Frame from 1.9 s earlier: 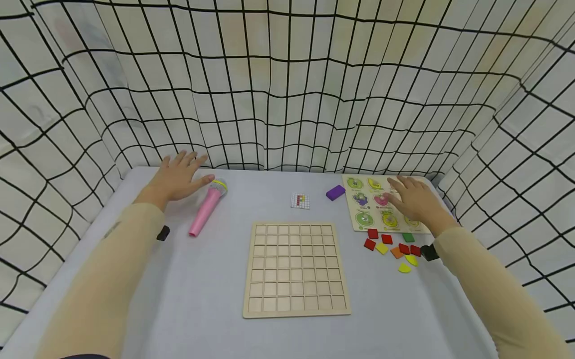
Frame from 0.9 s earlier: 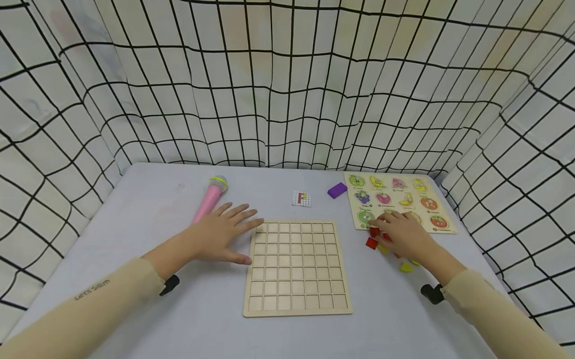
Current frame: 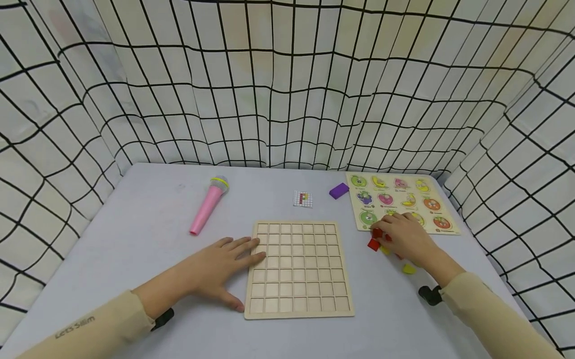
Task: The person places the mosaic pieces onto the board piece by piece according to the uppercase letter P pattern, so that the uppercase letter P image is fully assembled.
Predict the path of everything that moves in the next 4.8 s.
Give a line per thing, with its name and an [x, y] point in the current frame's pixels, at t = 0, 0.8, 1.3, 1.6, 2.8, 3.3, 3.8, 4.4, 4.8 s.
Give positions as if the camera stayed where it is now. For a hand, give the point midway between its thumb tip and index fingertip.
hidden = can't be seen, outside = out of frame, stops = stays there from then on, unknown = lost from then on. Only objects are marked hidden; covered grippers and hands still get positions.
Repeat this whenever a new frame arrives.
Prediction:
red square tile: [377, 233] [345, 225] [319, 224] [305, 228] [286, 238] stops
right hand: [362, 235] [333, 225] [306, 225] [292, 231] [278, 238] [275, 239] [280, 235] [311, 230] [331, 228]

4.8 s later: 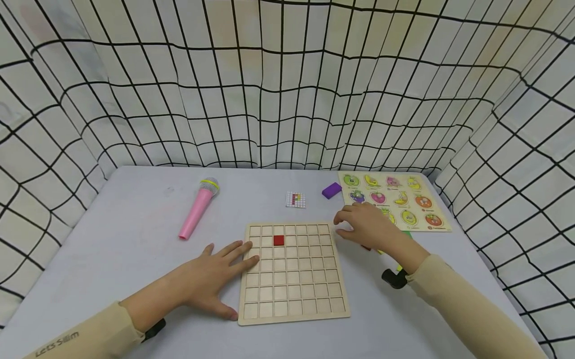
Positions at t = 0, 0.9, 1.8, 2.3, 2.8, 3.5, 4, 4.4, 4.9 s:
red square tile: [367, 247] [366, 243] [358, 240] [348, 237] [338, 235] [322, 237] [308, 240] [296, 244] [287, 249]
right hand: [325, 229] [353, 245] [346, 242] [336, 239] [325, 237] [309, 238] [295, 242] [288, 247] [279, 250]

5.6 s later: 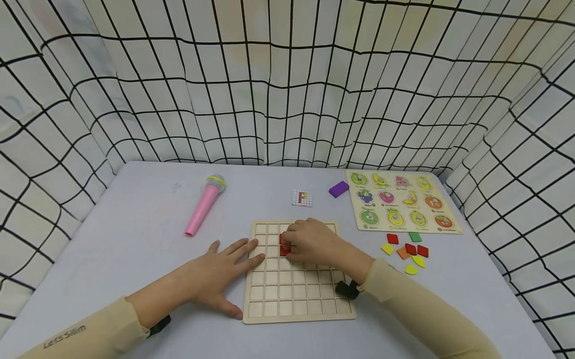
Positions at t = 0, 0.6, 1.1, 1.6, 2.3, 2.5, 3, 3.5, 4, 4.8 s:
red square tile: [393, 238] [393, 238] [393, 238] [393, 238] [393, 238] [393, 238] [392, 237] [381, 230] [366, 233] [326, 244]
right hand: [277, 253] [281, 247] [305, 242] [329, 240] [359, 238] [372, 237] [377, 240] [366, 233] [353, 237] [315, 251]

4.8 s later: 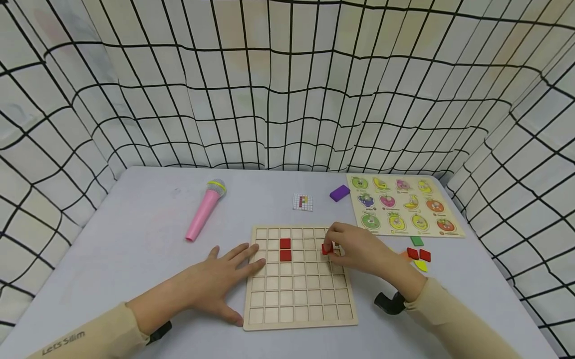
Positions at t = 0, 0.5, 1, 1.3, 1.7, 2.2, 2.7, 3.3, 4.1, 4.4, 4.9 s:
red square tile: [327, 248] [304, 263] [290, 268] stops
red square tile: [412, 254] [412, 254] [412, 254] [412, 254] [412, 254] [412, 254] [412, 254] [412, 254] [408, 250] [384, 251] [346, 260]
right hand: [316, 255] [292, 265] [279, 271] [274, 272] [274, 271] [300, 262] [350, 255] [388, 254] [394, 252] [372, 255] [335, 263]

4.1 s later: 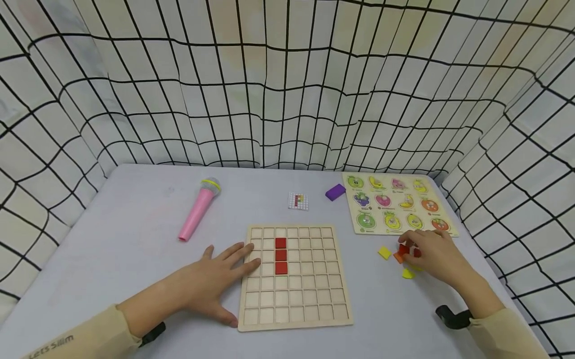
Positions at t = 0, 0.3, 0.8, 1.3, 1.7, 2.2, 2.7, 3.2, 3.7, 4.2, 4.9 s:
red square tile: [403, 249] [380, 251] [342, 260] [315, 266] [301, 273] [287, 282] [280, 283] stops
right hand: [389, 252] [368, 255] [331, 263] [303, 270] [286, 277] [275, 283] [270, 286] [285, 282] [346, 270] [397, 260] [411, 264]

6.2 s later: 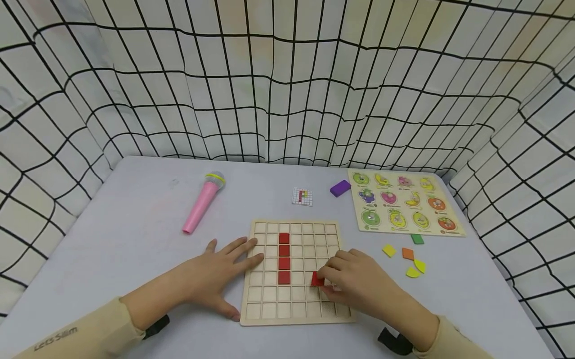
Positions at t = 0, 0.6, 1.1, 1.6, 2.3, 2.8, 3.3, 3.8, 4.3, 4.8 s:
red square tile: [317, 279] [289, 296] [283, 296] stops
orange square tile: [408, 253] [408, 253] [408, 253] [408, 253] [406, 254] [400, 248] [368, 240] [332, 237] [306, 239] [296, 240]
right hand: [310, 284] [280, 296] [272, 299] [312, 271] [393, 258] [390, 250] [360, 242] [322, 238] [297, 239] [285, 240]

